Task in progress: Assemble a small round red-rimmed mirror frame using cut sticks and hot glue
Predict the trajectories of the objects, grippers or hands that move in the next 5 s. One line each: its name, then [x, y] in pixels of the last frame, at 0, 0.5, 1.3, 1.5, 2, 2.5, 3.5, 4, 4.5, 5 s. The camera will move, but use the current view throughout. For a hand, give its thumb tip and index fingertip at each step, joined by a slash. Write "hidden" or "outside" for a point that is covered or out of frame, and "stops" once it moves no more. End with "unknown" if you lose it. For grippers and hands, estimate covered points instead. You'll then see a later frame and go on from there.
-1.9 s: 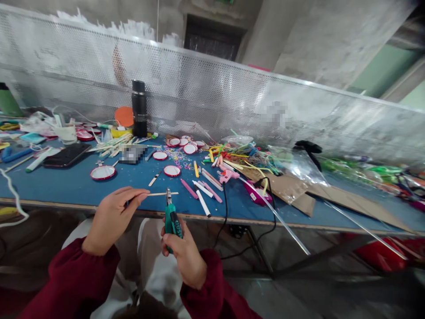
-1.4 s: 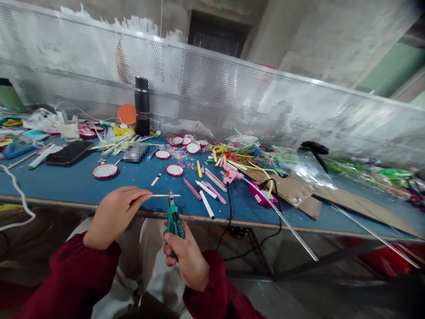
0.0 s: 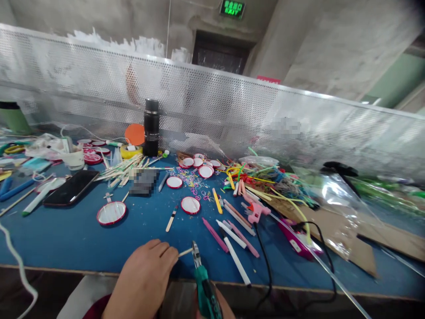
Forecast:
thin wooden stick: [183, 253] [167, 231] [159, 218] [160, 218] [162, 219] [160, 219] [158, 219] [153, 224] stops
short cut stick piece: hidden hidden hidden hidden hidden hidden [208, 171] [181, 299] [165, 318] [174, 310]
left hand: [174, 255]/[179, 263] [161, 237]/[162, 235] [156, 219]/[155, 216] [157, 221]/[156, 216] [159, 221]/[155, 218] [162, 222]/[157, 219] [161, 220]/[159, 220] [177, 298]/[185, 289] [159, 318]/outside [171, 317]/[174, 317]

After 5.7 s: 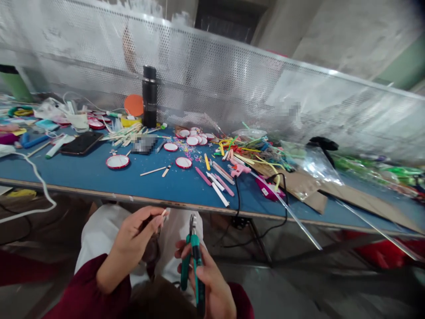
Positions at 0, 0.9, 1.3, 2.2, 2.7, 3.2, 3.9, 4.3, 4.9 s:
green-handled cutting pliers: [193, 248] [183, 243] [184, 242] [189, 235] [191, 224] [192, 218] [194, 224] [192, 225] [190, 224]
short cut stick piece: [164, 213] [172, 220] [173, 220] [176, 210] [179, 201] [181, 192] [184, 194] [182, 194] [180, 194]
left hand: [162, 216]/[165, 215] [171, 218]/[173, 226] [171, 218]/[174, 224] [173, 209]/[175, 217] [176, 200]/[177, 210] [180, 192]/[176, 203] [179, 194]/[180, 194] [176, 194]/[176, 192] [175, 194]/[176, 194]
right hand: [198, 271]/[184, 255] [189, 270]/[181, 249] [188, 268]/[181, 248] [196, 267]/[185, 251] [194, 250]/[185, 238] [195, 236]/[190, 213] [196, 243]/[186, 222] [195, 246]/[183, 226] [190, 241]/[184, 233]

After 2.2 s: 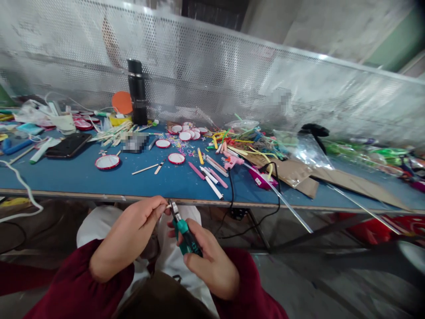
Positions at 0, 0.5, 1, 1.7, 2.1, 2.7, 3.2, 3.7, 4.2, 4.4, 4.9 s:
green-handled cutting pliers: [183, 229] [184, 218] [185, 211] [188, 217] [186, 218] [184, 217] [183, 216] [185, 212] [177, 218] stops
short cut stick piece: [168, 206] [170, 196] [172, 188] [175, 189] [173, 190] [171, 190] [172, 188] [166, 187] [166, 190] stops
left hand: [165, 205]/[167, 213] [167, 196]/[169, 206] [170, 187]/[167, 199] [169, 190]/[171, 189] [166, 189]/[168, 188] [166, 190]/[167, 190] [167, 188]/[168, 188] [161, 185]/[161, 188] [162, 188]/[162, 193] [163, 190]/[162, 192] [163, 192]/[163, 193]
right hand: [190, 259]/[178, 245] [187, 243]/[178, 232] [187, 230]/[181, 208] [187, 236]/[177, 216] [187, 239]/[174, 221] [181, 234]/[175, 228] [177, 230]/[174, 221] [183, 228]/[176, 211] [175, 237]/[168, 226] [175, 236]/[168, 226] unknown

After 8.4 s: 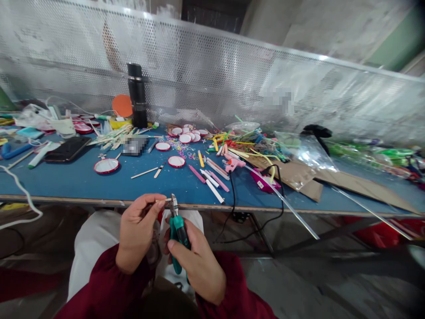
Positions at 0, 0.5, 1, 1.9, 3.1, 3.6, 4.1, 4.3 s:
short cut stick piece: [168, 199] [166, 200] [152, 199] [163, 203] [166, 204] stops
right hand: [170, 240]/[168, 237] [172, 242]/[168, 232] [173, 244]/[169, 231] [176, 250]/[169, 233] [172, 244]/[169, 232] [170, 246]/[168, 235] [172, 243]/[170, 241] [171, 239]/[170, 236]

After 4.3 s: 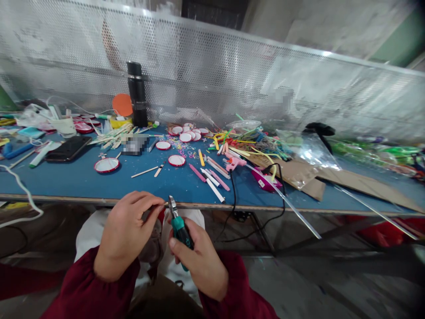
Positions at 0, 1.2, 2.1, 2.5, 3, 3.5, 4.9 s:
green-handled cutting pliers: [179, 227] [167, 183] [174, 184] stops
short cut stick piece: [166, 204] [150, 199] [170, 219] [174, 219] [173, 221] [174, 221] [177, 227]
left hand: [161, 204]/[164, 202] [144, 198]/[144, 195] [168, 215]/[166, 221] [169, 217]/[173, 218] [169, 218]/[169, 220] [170, 215]/[169, 223] [173, 215]/[166, 228]
right hand: [171, 238]/[170, 235] [161, 189]/[168, 174] [175, 216]/[172, 226] [180, 218]/[177, 231] [178, 223]/[179, 229] [178, 222]/[179, 227] [179, 228]/[184, 234]

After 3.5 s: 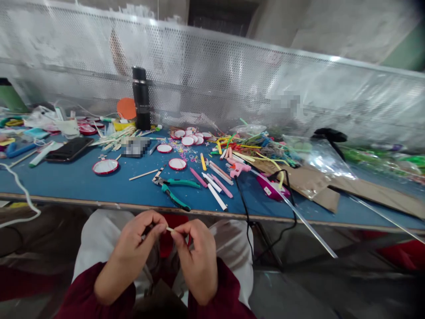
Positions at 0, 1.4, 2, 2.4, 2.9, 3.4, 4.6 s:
green-handled cutting pliers: [171, 189] [171, 189] [171, 189] [171, 189] [171, 189] [172, 188] [158, 175]
thin wooden stick: [143, 175] [143, 175] [148, 172] [141, 167] [123, 166] stops
short cut stick piece: [169, 229] [172, 236] [192, 220] hidden hidden hidden hidden
flat stick with dark band: [157, 175] [157, 175] [157, 175] [157, 175] hidden hidden [134, 181]
left hand: [165, 222]/[164, 231] [169, 222]/[161, 237] [140, 173]/[139, 176] [147, 167]/[143, 165] [162, 172]/[157, 175] [153, 159]/[154, 160] [153, 180]/[161, 180]
right hand: [174, 231]/[175, 236] [175, 238]/[179, 245] [197, 223]/[195, 227] [230, 197]/[227, 196] [231, 194]/[228, 198] [179, 200]/[189, 199] [152, 192]/[168, 170]

